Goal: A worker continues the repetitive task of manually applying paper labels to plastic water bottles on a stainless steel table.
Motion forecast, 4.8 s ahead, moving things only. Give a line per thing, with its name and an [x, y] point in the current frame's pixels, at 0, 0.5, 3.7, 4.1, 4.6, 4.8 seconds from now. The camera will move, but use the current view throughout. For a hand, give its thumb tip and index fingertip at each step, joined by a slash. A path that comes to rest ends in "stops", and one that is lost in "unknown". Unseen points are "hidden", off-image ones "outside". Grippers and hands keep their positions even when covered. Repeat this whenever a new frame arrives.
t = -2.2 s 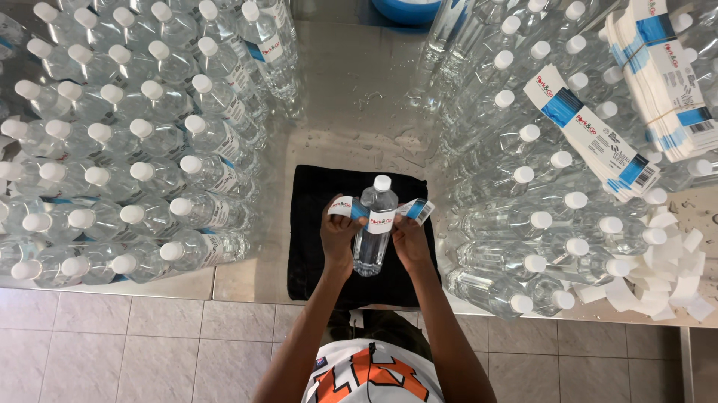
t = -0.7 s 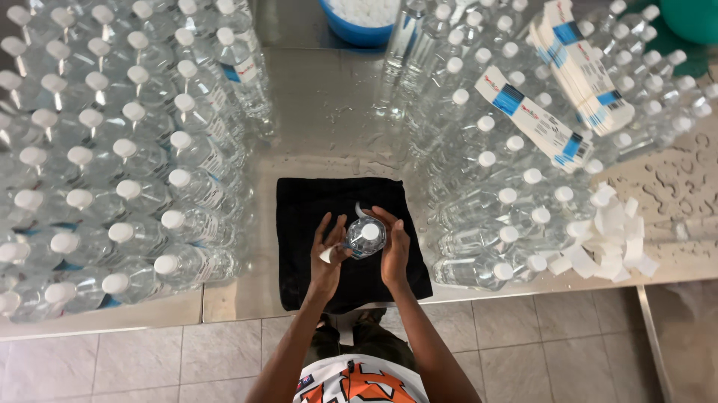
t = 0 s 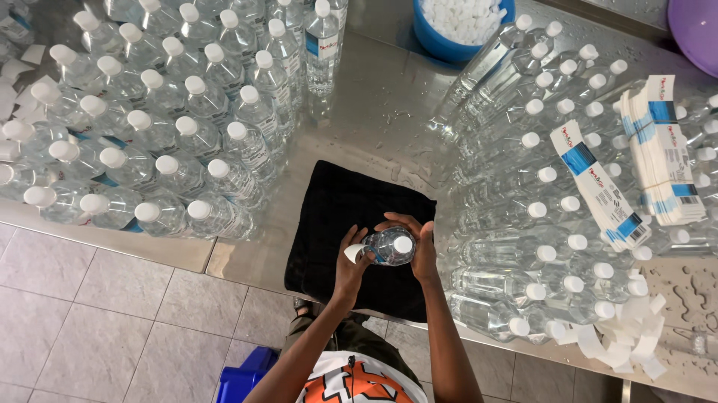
left hand: [378, 256]/[357, 232] [383, 296]/[376, 266] [384, 272]/[406, 246] [474, 259]/[474, 214] [462, 268]/[470, 236] [498, 340]/[477, 287]
right hand: [436, 230]/[384, 221] [387, 262]/[399, 238] [415, 267]/[408, 235] [524, 289]/[503, 255] [576, 181]/[592, 165] [578, 186]/[578, 178]

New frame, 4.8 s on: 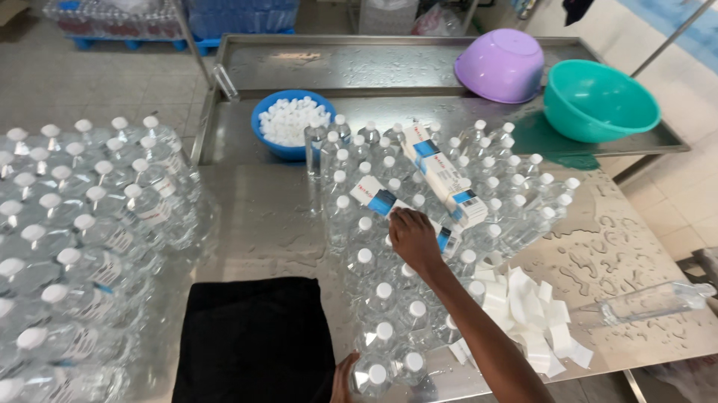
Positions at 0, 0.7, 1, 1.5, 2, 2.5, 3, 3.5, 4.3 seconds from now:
clear water bottle with white cap: [369, 377] [269, 350] [251, 350] stops
blue and white paper label: [404, 216] [358, 274] [288, 347] [246, 337] [181, 326] [173, 352] [174, 358] [158, 353] [202, 364]
left hand: [381, 402]/[358, 353] [276, 345]/[255, 333] [270, 333]/[236, 320] [200, 323]/[226, 305] [172, 346]/[184, 338] [171, 356]/[189, 342] [178, 357]/[193, 347] [187, 374]/[195, 356] [168, 375]/[170, 377]
right hand: [391, 228]/[391, 221] [390, 299]/[386, 276] [308, 351]/[310, 329] [269, 341]/[267, 325] [178, 372]/[191, 337] [171, 374]/[179, 351] [175, 381]/[192, 345] [204, 368]/[200, 367] [270, 347]/[252, 337]

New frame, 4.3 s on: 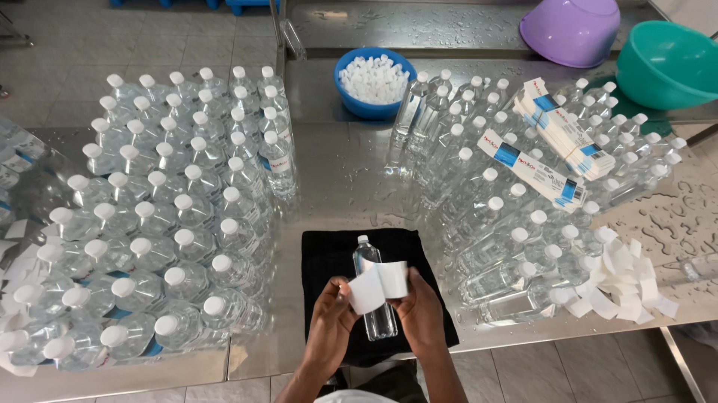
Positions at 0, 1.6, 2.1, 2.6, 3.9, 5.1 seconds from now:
blue and white paper label: [369, 290] [410, 325] [466, 328] [398, 301] [399, 303] [387, 274]
white label backing strip: [394, 279] [426, 263] [576, 248] [659, 262] hidden hidden
left hand: [349, 296]/[348, 299] [369, 342]/[364, 342] unknown
right hand: [420, 280]/[396, 272] [444, 277]/[436, 277] [578, 249]/[560, 237] [642, 265]/[636, 264] [400, 294]/[389, 293] [415, 266]/[412, 258]

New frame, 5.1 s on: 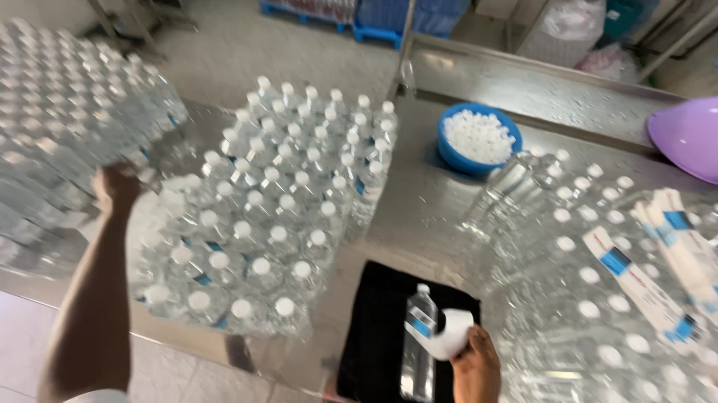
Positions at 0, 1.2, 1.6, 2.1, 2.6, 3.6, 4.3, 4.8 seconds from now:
clear water bottle with white cap: [420, 345] [420, 345] [420, 345] [420, 345] [420, 345] [420, 345] [434, 321] [433, 331]
blue and white paper label: [442, 336] [446, 316] [438, 348] [428, 326] [426, 319] [418, 320] [435, 320] [429, 337]
left hand: [134, 175]/[139, 159] [435, 328]/[422, 333] [417, 341]/[420, 338] [407, 315]/[390, 312] [399, 311]/[391, 313] [404, 309]/[389, 314] [418, 302]/[418, 298] [422, 322]/[424, 317]
right hand: [476, 340]/[474, 330] [474, 385]/[450, 380] [462, 353]/[453, 350] [451, 333]/[447, 332] [450, 322]/[449, 330] [441, 323]/[455, 337] [460, 305]/[459, 312] [458, 323]/[453, 314]

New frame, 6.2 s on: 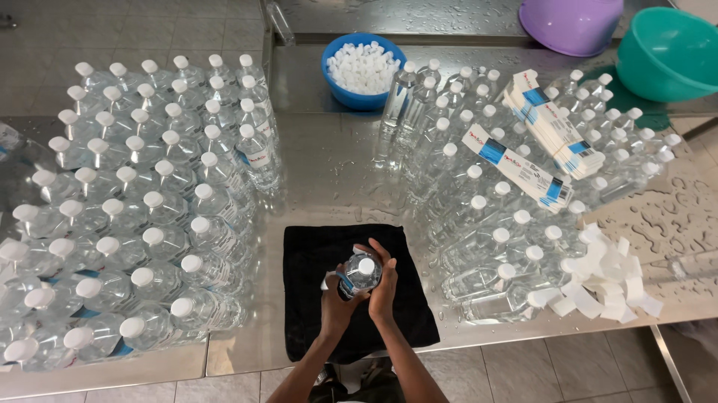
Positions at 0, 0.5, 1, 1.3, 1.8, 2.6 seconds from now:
left hand: [372, 297]/[344, 269] [374, 295]/[348, 265] [359, 305]/[334, 287] [380, 301]/[339, 283] [379, 285]/[337, 267] [337, 272]/[358, 256]
right hand: [395, 269]/[371, 248] [394, 249]/[361, 239] [386, 256]/[351, 263] [378, 247]/[352, 262] [381, 260]/[366, 253] [342, 296]/[362, 262]

